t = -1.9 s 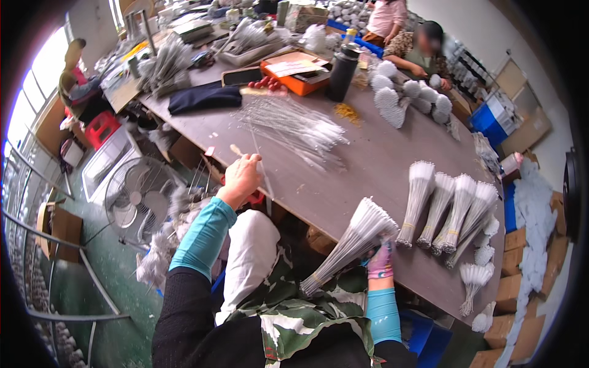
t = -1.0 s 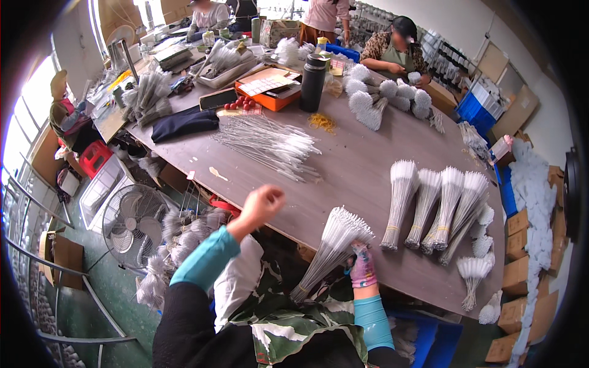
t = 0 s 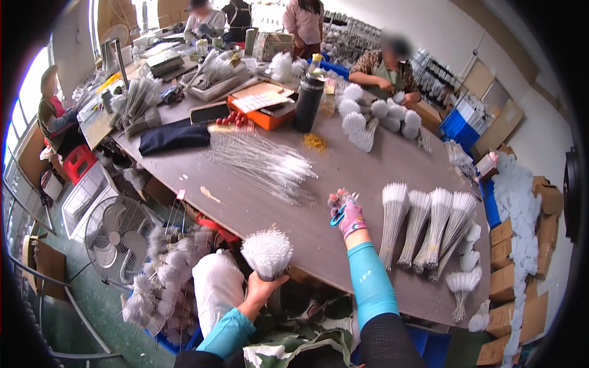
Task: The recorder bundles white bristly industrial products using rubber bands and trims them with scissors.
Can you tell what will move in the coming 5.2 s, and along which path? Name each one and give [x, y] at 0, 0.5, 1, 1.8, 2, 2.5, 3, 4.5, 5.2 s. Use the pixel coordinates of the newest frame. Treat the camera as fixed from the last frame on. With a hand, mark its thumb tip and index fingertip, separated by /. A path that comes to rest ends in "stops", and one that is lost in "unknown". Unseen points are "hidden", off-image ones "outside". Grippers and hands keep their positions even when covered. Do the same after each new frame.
banded bundle of white wire brushes: [268, 259] [261, 259] [293, 268] [312, 282] [312, 285] [316, 287] [320, 285] stops
small teal-handled scissors: [341, 210] [307, 247] [323, 271] [342, 289] [356, 291] [340, 305] [336, 306] [338, 299] [344, 296]
left hand: [286, 277]/[277, 265] [280, 277]/[275, 258] [302, 293]/[298, 272] [317, 289]/[317, 275] [316, 290]/[316, 279] [314, 293]/[311, 283] [315, 293]/[312, 284] [316, 295]/[309, 279] [316, 295]/[310, 278]
right hand: [342, 194]/[338, 195] [299, 235]/[294, 240] [319, 265]/[314, 259] [336, 291]/[336, 280] [356, 291]/[348, 285] [344, 298]/[335, 311] [338, 298]/[334, 309] [333, 295]/[345, 305] [340, 295]/[350, 305]

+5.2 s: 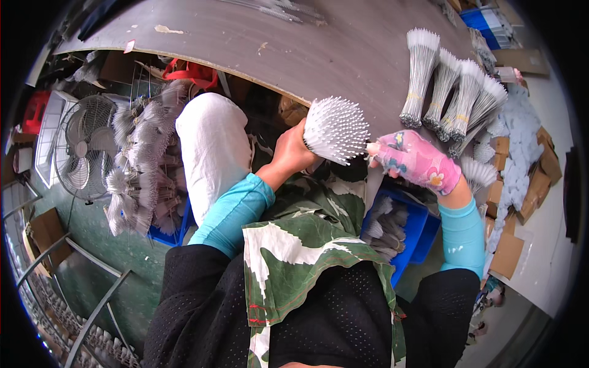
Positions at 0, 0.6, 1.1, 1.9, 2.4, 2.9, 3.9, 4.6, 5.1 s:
banded bundle of white wire brushes: [334, 132] [334, 127] [316, 131] [317, 137] [318, 137] [317, 132] [319, 135] [326, 141] [359, 147]
small teal-handled scissors: [372, 155] [363, 151] [349, 153] [366, 156] [370, 150] [374, 144] [422, 121] hidden hidden
left hand: [325, 148]/[317, 126] [329, 165]/[335, 138] [318, 141]/[316, 128] [311, 142]/[311, 131] [311, 143]/[310, 136] [313, 143]/[310, 133] [336, 144]/[339, 122] [330, 149]/[340, 133] [297, 151]/[287, 126]
right hand: [370, 151]/[377, 168] [330, 151]/[357, 121] [318, 161]/[348, 129] [377, 144]/[352, 152] [359, 153]/[354, 148] [361, 144]/[363, 120] [399, 122]/[399, 95] [363, 146]/[360, 118] [400, 150]/[382, 127]

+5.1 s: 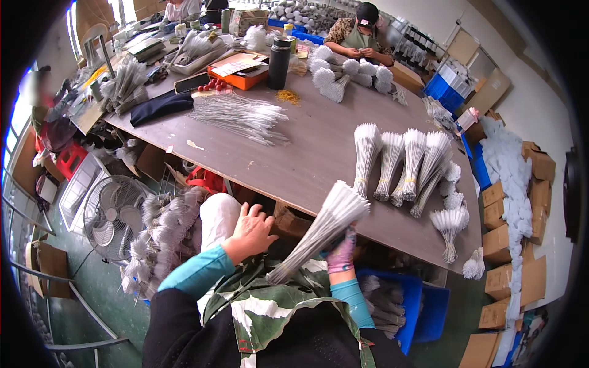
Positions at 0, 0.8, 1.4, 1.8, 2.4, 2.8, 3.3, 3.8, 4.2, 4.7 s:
banded bundle of white wire brushes: [322, 230] [312, 224] [293, 225] [287, 226] [276, 224] [274, 222] [281, 225] [272, 224] [275, 226] [278, 225]
small teal-handled scissors: hidden hidden [343, 211] [339, 212] [320, 203] [323, 203] [330, 199] [317, 204] [323, 204] [325, 200]
left hand: [276, 239]/[269, 222] [160, 230]/[152, 220] [299, 239]/[309, 223] [291, 243]/[298, 227] [279, 236]/[289, 226] [279, 238]/[290, 226] [285, 239]/[293, 227] [280, 234]/[287, 222] stops
right hand: [353, 223]/[340, 212] [347, 214]/[330, 203] [324, 211]/[331, 202] [320, 212]/[326, 204] [305, 206]/[305, 188] [310, 205]/[313, 197] [309, 203]/[316, 198] [308, 206]/[302, 188] [307, 209]/[313, 203] [303, 203]/[303, 192]

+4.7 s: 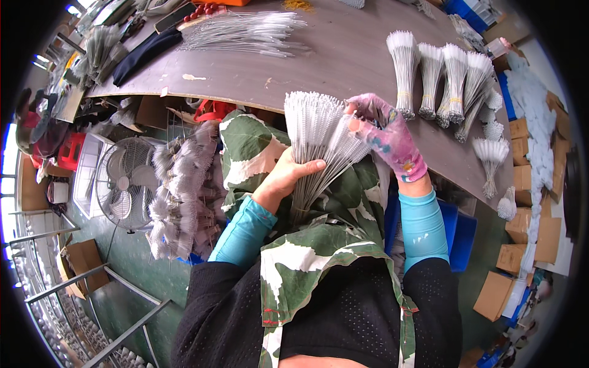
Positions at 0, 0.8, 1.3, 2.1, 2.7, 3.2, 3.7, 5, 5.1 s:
banded bundle of white wire brushes: [318, 153] [353, 145] [378, 162] [382, 165] [377, 163] [365, 161] [367, 158] [382, 169] [382, 169]
small teal-handled scissors: [377, 120] [410, 113] [427, 111] [434, 124] [428, 117] [434, 125] [425, 120] [444, 138] [446, 140]
left hand: [324, 163]/[325, 145] [364, 147]/[367, 141] [373, 162]/[385, 159] [377, 165]/[385, 162] [372, 161]/[384, 159] [359, 161]/[372, 151] [364, 159]/[371, 156] [382, 171]/[388, 165] [381, 171]/[387, 164]
right hand: [350, 125]/[348, 110] [350, 55]/[364, 56] [407, 112]/[405, 110] [414, 139]/[413, 119] [409, 130]/[406, 114] [416, 138]/[416, 129] [412, 128]/[410, 121] [425, 149]/[424, 141] [428, 150]/[426, 145]

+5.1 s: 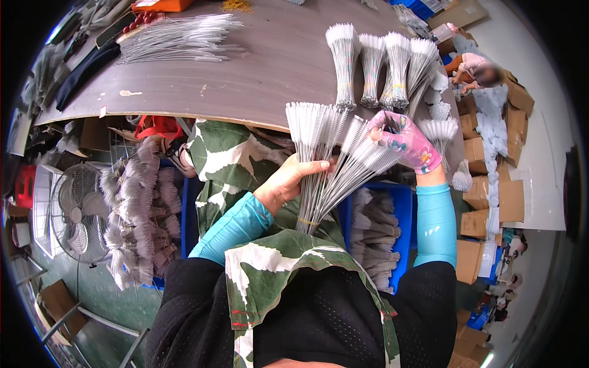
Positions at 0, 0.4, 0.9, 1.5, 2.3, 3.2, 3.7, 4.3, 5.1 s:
small teal-handled scissors: [392, 125] [383, 118] [372, 110] [374, 114] [372, 112] [369, 112] [368, 111] [360, 110] [351, 109]
left hand: [327, 164]/[332, 157] [341, 169]/[345, 159] [322, 162]/[331, 155] [323, 159]/[331, 155] [322, 159]/[330, 155] [335, 160]/[342, 155] [318, 157]/[326, 151] [326, 160]/[331, 156] [318, 156]/[328, 154]
right hand: [374, 137]/[371, 133] [338, 83]/[336, 91] [361, 126]/[352, 114] [356, 129]/[361, 122] [357, 130]/[349, 114] [366, 86]/[352, 90] [354, 126]/[344, 108] [339, 73]/[333, 82] [336, 119]/[339, 118]

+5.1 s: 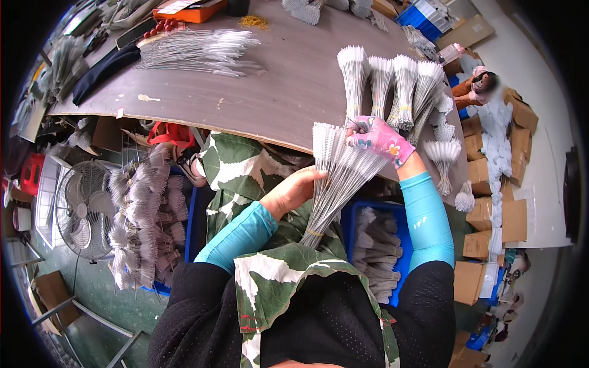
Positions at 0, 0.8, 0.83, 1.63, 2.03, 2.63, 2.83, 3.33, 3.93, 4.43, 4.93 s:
banded bundle of white wire brushes: [335, 180] [337, 176] [338, 175] [293, 80] [237, 81] [183, 69] [181, 73] [185, 80] [210, 77] [282, 142] [316, 174]
small teal-handled scissors: [359, 129] [363, 135] [366, 139] hidden hidden hidden hidden hidden hidden hidden hidden
left hand: [326, 173]/[335, 172] [320, 175]/[322, 169] [316, 173]/[321, 164] [295, 114]/[289, 103] [245, 109]/[236, 97] [180, 107]/[180, 103] [186, 105]/[182, 108] [185, 110]/[182, 110] [214, 121]/[208, 115] [272, 170]/[280, 157] [300, 196]/[308, 186]
right hand: [345, 138]/[347, 138] [348, 148]/[348, 135] [352, 152]/[348, 138] [305, 104]/[310, 98] [267, 93]/[272, 87] [198, 96]/[197, 82] [203, 76]/[206, 66] [201, 114]/[206, 86] [225, 88]/[232, 77] [282, 173]/[285, 160] [334, 104]/[331, 102]

